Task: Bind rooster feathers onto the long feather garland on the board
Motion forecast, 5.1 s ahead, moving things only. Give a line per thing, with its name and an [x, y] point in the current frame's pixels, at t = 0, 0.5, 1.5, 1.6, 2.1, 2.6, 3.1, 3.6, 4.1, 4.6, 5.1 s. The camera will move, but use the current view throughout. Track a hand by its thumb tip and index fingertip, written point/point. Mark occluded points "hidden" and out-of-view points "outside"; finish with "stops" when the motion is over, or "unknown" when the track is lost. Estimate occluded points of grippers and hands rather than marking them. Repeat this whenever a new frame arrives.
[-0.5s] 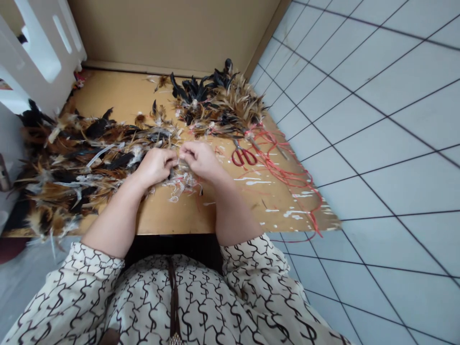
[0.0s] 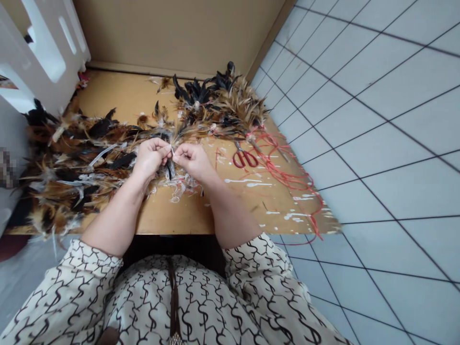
small brown and grey feather bundle: [175, 139] [183, 162] [176, 133] [178, 133] [178, 131] [172, 135] [173, 139] [176, 148] [179, 164] [180, 165] [175, 160]
left hand: [174, 148]/[169, 150] [176, 166]/[175, 167] [175, 150]/[171, 148] [177, 150]/[172, 150] [184, 150]/[176, 154] [181, 155]/[175, 155] [181, 157]/[177, 158] [179, 149]/[174, 148] [177, 151]/[173, 153] [184, 160]/[177, 159] [177, 156]/[174, 151]
right hand: [171, 157]/[176, 160] [182, 154]/[183, 159] [174, 146]/[178, 153] [174, 145]/[178, 153] [177, 142]/[180, 146] [172, 151]/[176, 148] [176, 148]/[178, 152] [176, 151]/[180, 153] [174, 156]/[180, 155] [178, 161]/[181, 157] [174, 160]/[177, 155]

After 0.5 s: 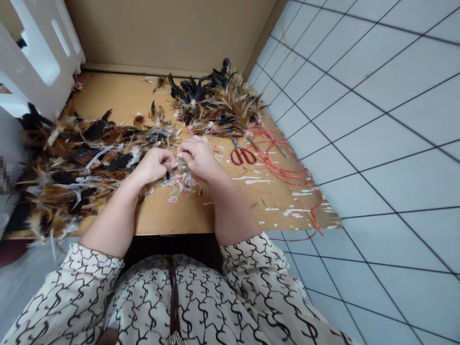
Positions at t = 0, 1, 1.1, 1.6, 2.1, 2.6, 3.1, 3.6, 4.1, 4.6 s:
small brown and grey feather bundle: [180, 161] [172, 133] [173, 132] [173, 130] [167, 135] [168, 139] [172, 148] [176, 163] [176, 165] [171, 160]
left hand: [173, 165]/[172, 167] [171, 149]/[167, 148] [174, 149]/[169, 150] [180, 150]/[172, 153] [177, 154]/[171, 155] [177, 157]/[173, 157] [176, 149]/[170, 147] [174, 151]/[170, 153] [181, 160]/[174, 158] [173, 156]/[170, 151]
right hand: [179, 153]/[179, 159] [170, 145]/[174, 153] [170, 145]/[175, 152] [173, 141]/[176, 145] [168, 151]/[171, 148] [172, 147]/[174, 152] [173, 151]/[176, 153] [170, 156]/[177, 154] [174, 160]/[178, 156] [171, 160]/[174, 154]

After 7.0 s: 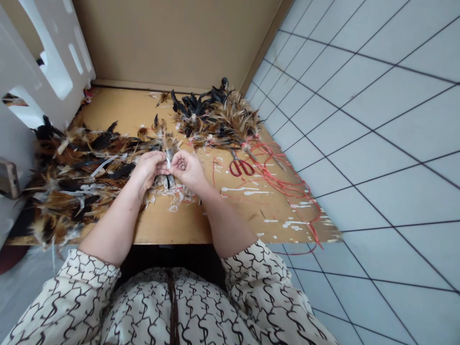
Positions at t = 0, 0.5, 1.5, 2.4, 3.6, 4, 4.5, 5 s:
small brown and grey feather bundle: [169, 149] [179, 148] [170, 143] [205, 129] hidden hidden hidden hidden
left hand: [166, 159]/[166, 157] [177, 161]/[169, 157] [173, 156]/[169, 157] [176, 157]/[172, 155] [161, 152]/[160, 149] [162, 153]/[161, 151] [163, 154]/[162, 151] [157, 153]/[157, 150]
right hand: [168, 169]/[173, 166] [169, 156]/[178, 159] [189, 145]/[195, 150] [197, 143]/[204, 143] [171, 179]/[170, 181] [168, 180]/[172, 183] [172, 172]/[177, 175] [174, 169]/[181, 172]

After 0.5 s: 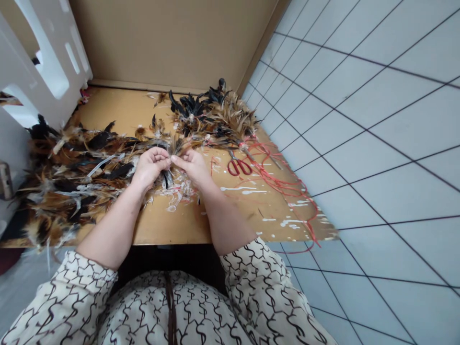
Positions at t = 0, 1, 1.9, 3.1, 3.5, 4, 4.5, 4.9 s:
small brown and grey feather bundle: [177, 148] [168, 142] [203, 129] hidden hidden hidden hidden hidden
left hand: [176, 161]/[167, 156] [172, 156]/[167, 156] [174, 156]/[170, 154] [159, 151]/[158, 149] [160, 153]/[159, 150] [161, 154]/[160, 151] [155, 152]/[155, 149] [153, 152]/[153, 149]
right hand: [167, 156]/[177, 159] [187, 145]/[193, 149] [195, 143]/[202, 142] [169, 178]/[169, 181] [167, 180]/[170, 183] [170, 172]/[175, 175] [173, 168]/[179, 172] [173, 169]/[178, 172]

